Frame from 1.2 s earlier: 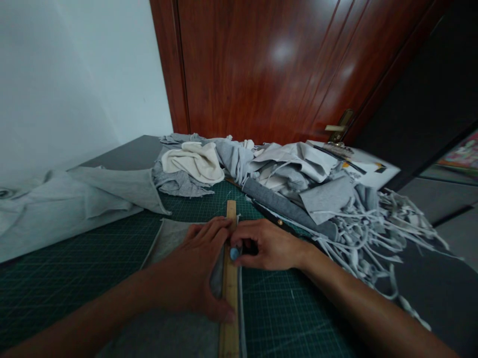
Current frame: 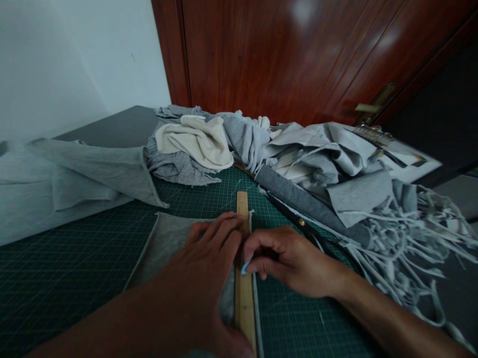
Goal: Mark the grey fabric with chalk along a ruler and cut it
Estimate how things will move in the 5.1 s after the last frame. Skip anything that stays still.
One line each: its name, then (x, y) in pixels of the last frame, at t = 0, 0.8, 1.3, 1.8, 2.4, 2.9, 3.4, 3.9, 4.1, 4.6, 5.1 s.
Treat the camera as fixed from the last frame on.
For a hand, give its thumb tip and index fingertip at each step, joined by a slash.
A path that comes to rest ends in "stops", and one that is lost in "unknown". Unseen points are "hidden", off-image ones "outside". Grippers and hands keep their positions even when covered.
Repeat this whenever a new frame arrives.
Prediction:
wooden ruler: (244, 280) (245, 284) (245, 284) (245, 285) (244, 286) (244, 289) stops
light blue tailor's chalk: (246, 267) (254, 259) (255, 260) (255, 259) (254, 262) (252, 264) (252, 228) (254, 216) (255, 214) (248, 217) (251, 218)
left hand: outside/(253, 240) (248, 345)/(253, 249) (250, 348)/(250, 256) (242, 339)/(253, 242) (252, 356)/(252, 248) outside/(252, 252) outside/(256, 241) outside/(259, 244) (254, 355)/(258, 245) outside/(257, 244) outside/(256, 243)
right hand: (244, 267)/(249, 269) (257, 265)/(257, 270) (262, 267)/(258, 266) (261, 268)/(260, 266) (253, 276)/(260, 266) (249, 275)/(259, 267) (249, 237)/(251, 236) (245, 225)/(255, 219) (248, 218)/(258, 213) (244, 224)/(247, 219) unknown

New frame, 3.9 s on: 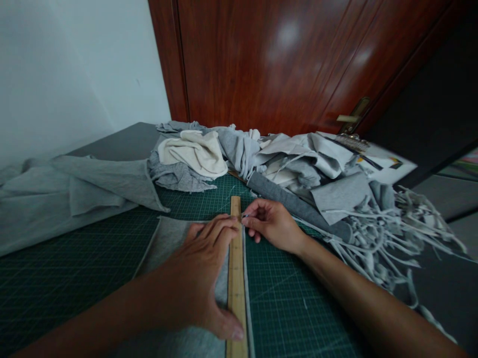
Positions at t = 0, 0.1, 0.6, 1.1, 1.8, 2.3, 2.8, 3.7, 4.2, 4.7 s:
wooden ruler: (237, 278) (236, 278) (236, 279) (235, 280) (238, 286) (234, 301) (236, 287) (233, 289) (234, 290) (235, 293)
light blue tailor's chalk: (244, 216) (245, 214) (238, 216) (241, 218) (245, 220) (241, 231) stops
left hand: (245, 343)/(248, 240) (243, 331)/(247, 240) (243, 336)/(247, 240) (244, 341)/(246, 240) (242, 330)/(247, 240) outside/(242, 247) outside/(244, 246) (242, 355)/(244, 250) (243, 350)/(245, 243) (242, 347)/(244, 248)

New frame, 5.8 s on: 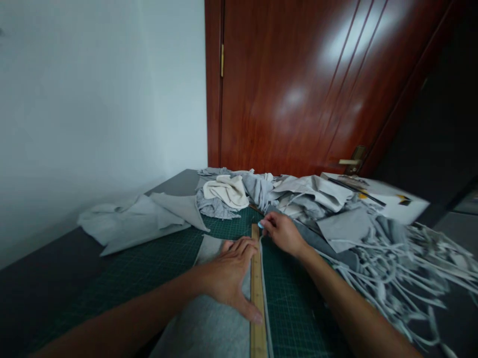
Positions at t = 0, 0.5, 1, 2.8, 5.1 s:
wooden ruler: (257, 288) (256, 262) (254, 282) (259, 238) hidden
light blue tailor's chalk: (261, 225) (180, 301) (280, 257) stops
square piece of grey fabric: (218, 310) (218, 310) (218, 310) (218, 310) (213, 293)
left hand: (263, 331)/(262, 256) (264, 294)/(262, 260) (257, 323)/(261, 256) (261, 277)/(258, 234) (216, 249)/(215, 245)
right hand: (256, 219)/(261, 226) (182, 303)/(177, 296) (297, 256)/(298, 249) (259, 264)/(253, 269) unknown

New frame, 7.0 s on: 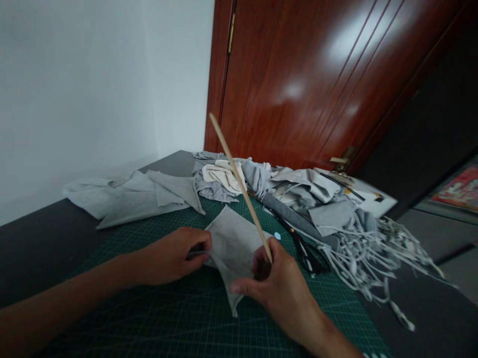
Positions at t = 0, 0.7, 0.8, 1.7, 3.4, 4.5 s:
wooden ruler: (243, 192) (283, 163) (293, 158) (317, 104) (264, 219) (270, 189)
square piece of grey fabric: (235, 249) (238, 237) (241, 231) (186, 197) hidden (211, 260)
left hand: (207, 257)/(203, 261) (221, 248)/(213, 238) (220, 231)/(212, 229) (220, 151)/(207, 169) unknown
right hand: (229, 287)/(254, 267) (258, 229)/(280, 223) (264, 222)/(286, 218) (251, 168)/(269, 172) (271, 296)/(274, 286) (254, 230)/(259, 223)

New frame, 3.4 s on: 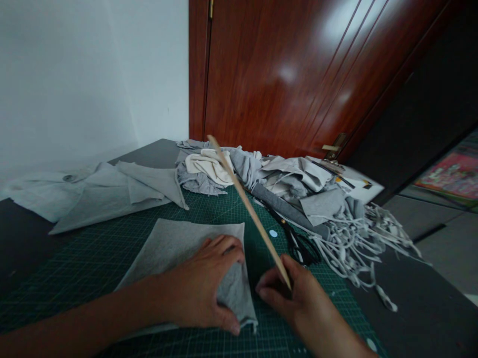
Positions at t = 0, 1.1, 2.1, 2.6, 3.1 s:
wooden ruler: (252, 214) (259, 181) (245, 181) (248, 183) (257, 216)
square piece of grey fabric: hidden (193, 264) (196, 260) (200, 254) (203, 256)
right hand: (260, 298)/(263, 286) (242, 226)/(247, 218) (242, 229)/(256, 221) (246, 223)/(258, 216) (254, 222)/(261, 238)

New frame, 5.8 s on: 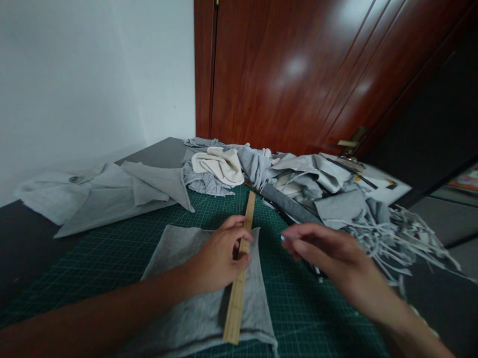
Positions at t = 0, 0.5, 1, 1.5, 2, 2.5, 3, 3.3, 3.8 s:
wooden ruler: (243, 261) (243, 262) (243, 261) (240, 258) (239, 259) (239, 262) (239, 263) (239, 261) (257, 270)
square piece of grey fabric: (205, 288) (205, 288) (209, 278) (209, 276) (209, 278) (206, 278) stops
left hand: (245, 255)/(255, 247) (245, 255)/(254, 249) (243, 253)/(254, 240) (239, 250)/(255, 234) (238, 251)/(255, 237) (241, 254)/(255, 253) (243, 254)/(254, 256) (242, 251)/(254, 252) (262, 281)/(269, 263)
right hand: (285, 243)/(276, 241) (255, 236)/(254, 233) (250, 244)/(249, 233) (255, 231)/(257, 232) (252, 241)/(258, 244) (259, 243)/(266, 235) (251, 265)/(256, 234) (250, 295)/(256, 233) (257, 306)/(255, 240)

